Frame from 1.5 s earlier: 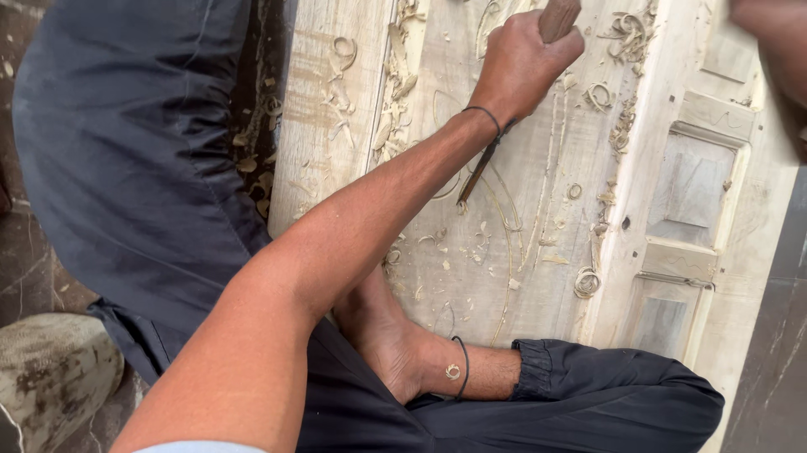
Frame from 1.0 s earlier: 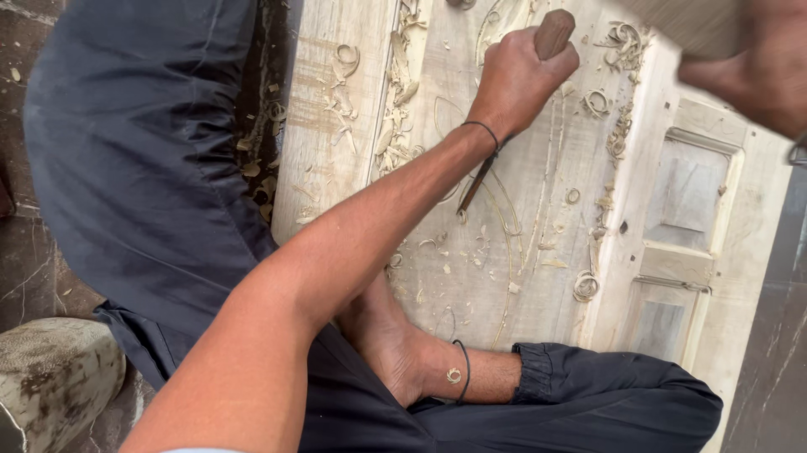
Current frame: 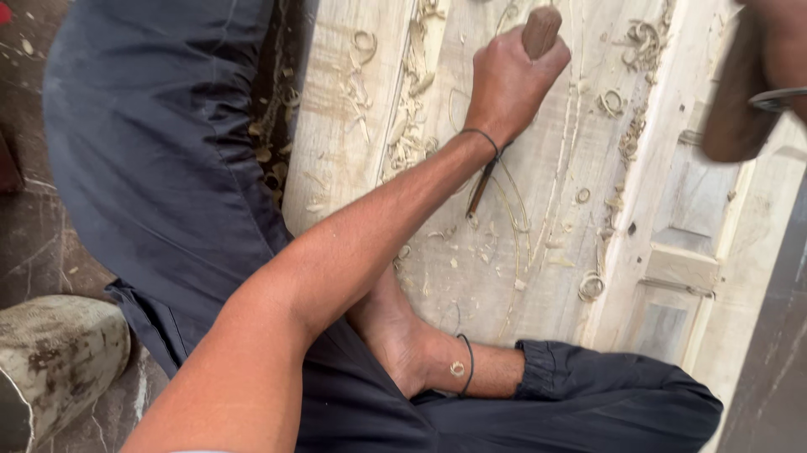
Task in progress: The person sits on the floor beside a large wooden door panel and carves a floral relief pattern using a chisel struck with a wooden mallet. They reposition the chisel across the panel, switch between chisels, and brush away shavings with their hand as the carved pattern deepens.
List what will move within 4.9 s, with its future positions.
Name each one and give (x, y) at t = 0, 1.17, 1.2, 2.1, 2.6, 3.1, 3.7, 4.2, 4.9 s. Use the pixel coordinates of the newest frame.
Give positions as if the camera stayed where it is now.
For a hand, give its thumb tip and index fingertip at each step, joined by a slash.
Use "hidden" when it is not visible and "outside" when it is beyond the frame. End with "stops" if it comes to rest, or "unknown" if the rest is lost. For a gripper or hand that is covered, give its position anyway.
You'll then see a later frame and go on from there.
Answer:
large wooden-handled chisel: (507, 116) (488, 127) (488, 128) (483, 141) (476, 151) (475, 155) (484, 164) (483, 174) (483, 182)
wooden block mallet: (739, 88) (728, 84) (719, 61) (655, 18) (551, 38) (602, 12) (641, 17) (555, 72) (682, 35)
left hand: (562, 47)/(540, 73) (524, 51)/(519, 77) (523, 53)/(517, 79) (514, 68)/(509, 81) (513, 81)/(499, 104) (507, 88)/(497, 120) (520, 102)/(508, 136) (516, 109)/(504, 144) (514, 121)/(500, 157)
right hand: (679, 65)/(702, 14) (656, 57)/(660, 5) (656, 56)/(660, 4) (640, 79)/(644, 9) (633, 102)/outside (630, 82)/outside (647, 101)/(674, 14) (664, 117)/(677, 26) (652, 132)/(699, 25)

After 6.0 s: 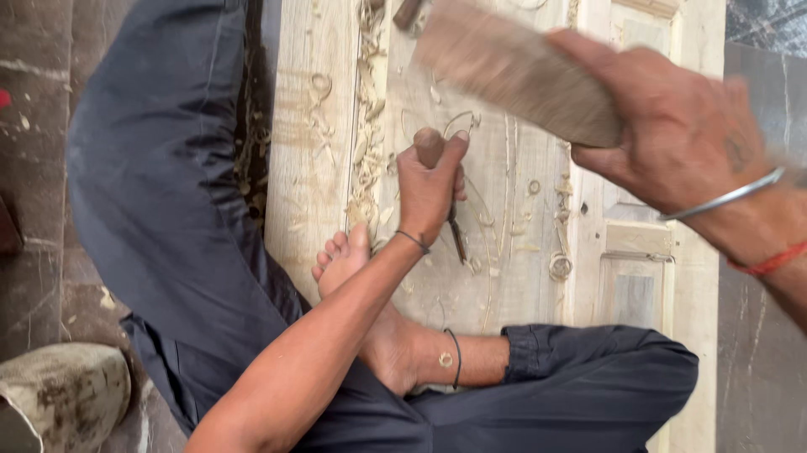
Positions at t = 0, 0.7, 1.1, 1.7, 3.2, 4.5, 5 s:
large wooden-handled chisel: (445, 196) (421, 115) (408, 117) (465, 106) (422, 108) (445, 115) (441, 112)
wooden block mallet: (517, 73) (581, 247) (579, 251) (581, 244) hidden (520, 29) (642, 64)
left hand: (449, 127)/(443, 153) (426, 40)/(411, 74) (412, 47)/(406, 83) (504, 83)/(485, 111) (432, 42)/(431, 73) (463, 47)/(458, 78) (459, 46)/(456, 75)
right hand: (580, 164)/(576, 62) (562, 236)/(575, 231) (559, 244)/(574, 239) (564, 234)/(586, 222) (327, 317)/(328, 276) (326, 314)/(327, 278) (494, 130)/(504, 102)

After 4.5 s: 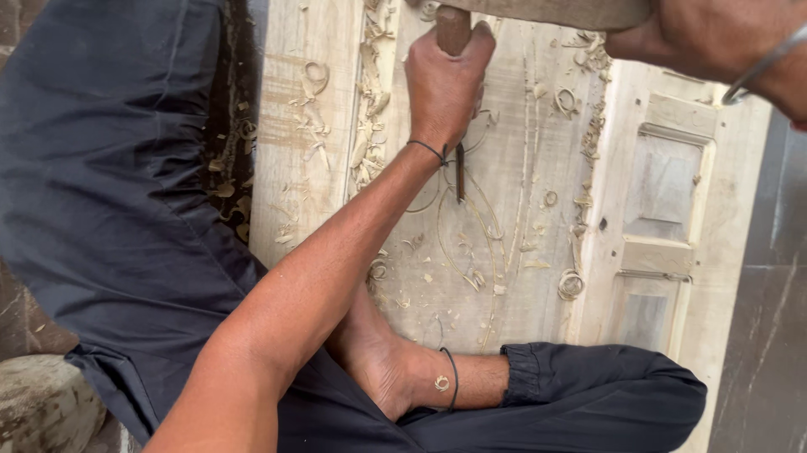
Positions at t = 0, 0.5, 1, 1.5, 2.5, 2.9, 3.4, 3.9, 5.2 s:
large wooden-handled chisel: (456, 107) (452, 103) (458, 106) (464, 113) (475, 120) (480, 130) (491, 131) (497, 137) (513, 158)
wooden block mallet: (555, 10) (703, 68) (620, 25) outside (729, 88) (565, 23) (735, 108) (693, 34) (746, 131)
left hand: (484, 27)/(474, 64) (479, 26)/(473, 60) (485, 27)/(477, 62) (489, 35)/(479, 70) (509, 48)/(495, 78) (518, 55)/(503, 83) (536, 65)/(520, 92) (547, 75)/(528, 99) (573, 109)/(549, 128)
right hand: (314, 327)/(317, 287) (514, 133)/(527, 99) (624, 18)/outside (630, 23)/outside (640, 38)/outside (647, 62)/(677, 13) (659, 84)/(694, 17) (665, 106)/(689, 35) (674, 148)/(698, 60)

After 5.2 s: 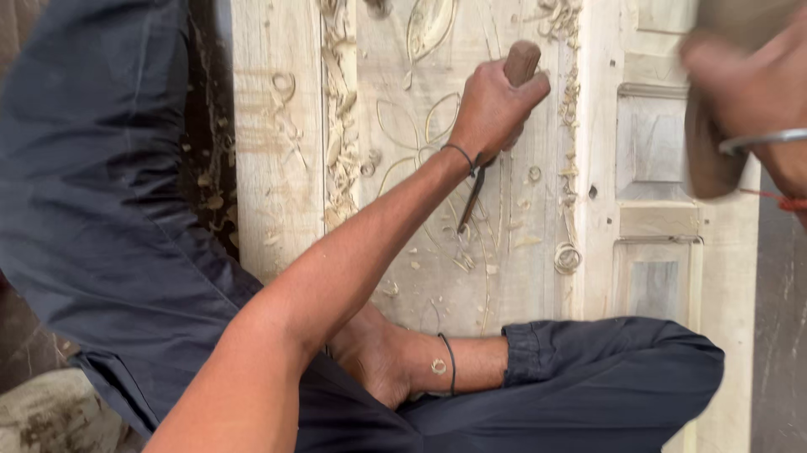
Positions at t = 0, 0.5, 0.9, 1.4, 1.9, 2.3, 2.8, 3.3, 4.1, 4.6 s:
large wooden-handled chisel: (492, 138) (499, 147) (506, 154) (511, 163) (522, 181) (524, 184) (498, 179) (355, 25) outside (313, 77)
wooden block mallet: (725, 76) (754, 43) (743, 91) (783, 88) (664, 123) (790, 131) (730, 208) (608, 257) (586, 193) (569, 190)
left hand: (543, 81)/(524, 103) (552, 93)/(532, 113) (563, 108)/(544, 122) (574, 119)/(551, 136) (586, 138)/(556, 147) (592, 150)/(563, 158) (580, 142)/(531, 150) outside outside outside
right hand: (655, 106)/(662, 11) (675, 90)/(704, 40) (672, 146)/(688, 53) (674, 156)/(708, 60) (690, 188)/(724, 101) (700, 189)/(770, 109) (682, 222)/(726, 191) (613, 226)/(609, 224) (601, 163)/(585, 166) (584, 163)/(566, 166)

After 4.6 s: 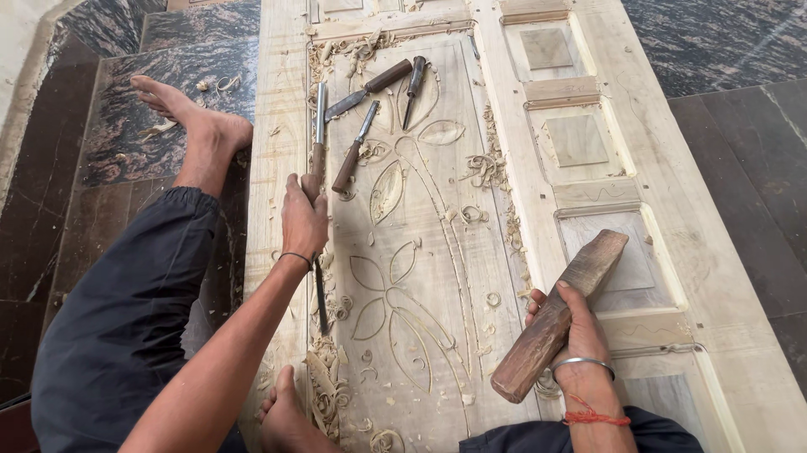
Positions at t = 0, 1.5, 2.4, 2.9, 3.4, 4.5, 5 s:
large wooden-handled chisel: (315, 254) (322, 227) stops
wooden block mallet: (561, 313) (575, 322) (565, 320) (538, 318) (521, 289) stops
left hand: (326, 196)/(296, 171) (408, 400)/(406, 379) (429, 346)/(421, 303) (424, 344)/(416, 300) (432, 334)/(425, 292) (429, 308)/(427, 288) (426, 334)/(422, 292)
right hand: (563, 287)/(555, 289) (576, 290)/(572, 291) (557, 295)/(557, 295) (512, 301)/(557, 290) (504, 310)/(545, 290) (506, 304)/(543, 282) (505, 306)/(543, 283)

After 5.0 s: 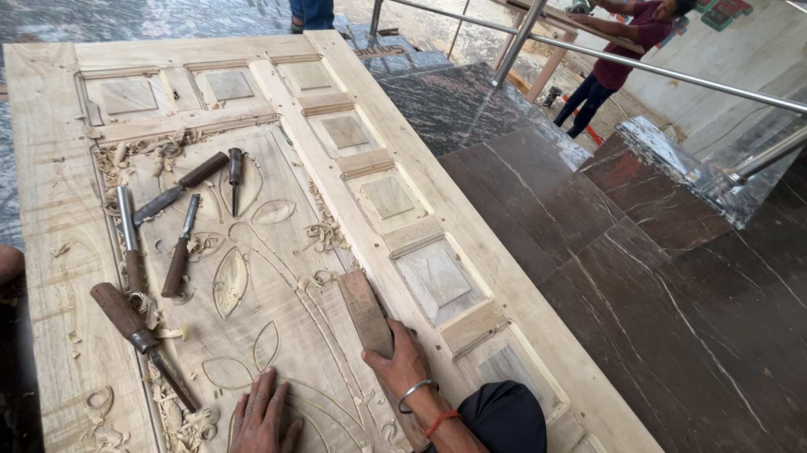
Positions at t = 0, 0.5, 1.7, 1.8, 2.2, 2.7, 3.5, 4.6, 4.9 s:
large wooden-handled chisel: (145, 344) (145, 344) (145, 344) (145, 344) (145, 344) (145, 344) (145, 344) (76, 297) (91, 289)
wooden block mallet: (373, 333) (380, 351) (381, 346) (382, 347) (383, 345) (382, 345) (392, 351) (391, 361) (391, 367)
left hand: (299, 420)/(283, 377) (295, 425)/(280, 384) (301, 422)/(284, 385) (301, 422)/(285, 384) (301, 422)/(284, 383) (301, 422)/(285, 381) (271, 387)/(254, 355) (115, 331)/(98, 307) (115, 326)/(106, 312)
right hand: (365, 355)/(389, 322) (365, 355)/(390, 323) (367, 354)/(392, 322) (367, 354)/(393, 322) (367, 353)/(393, 321) (368, 353)/(391, 324) (365, 336)/(386, 295) (354, 328)/(377, 292) (353, 328)/(374, 292)

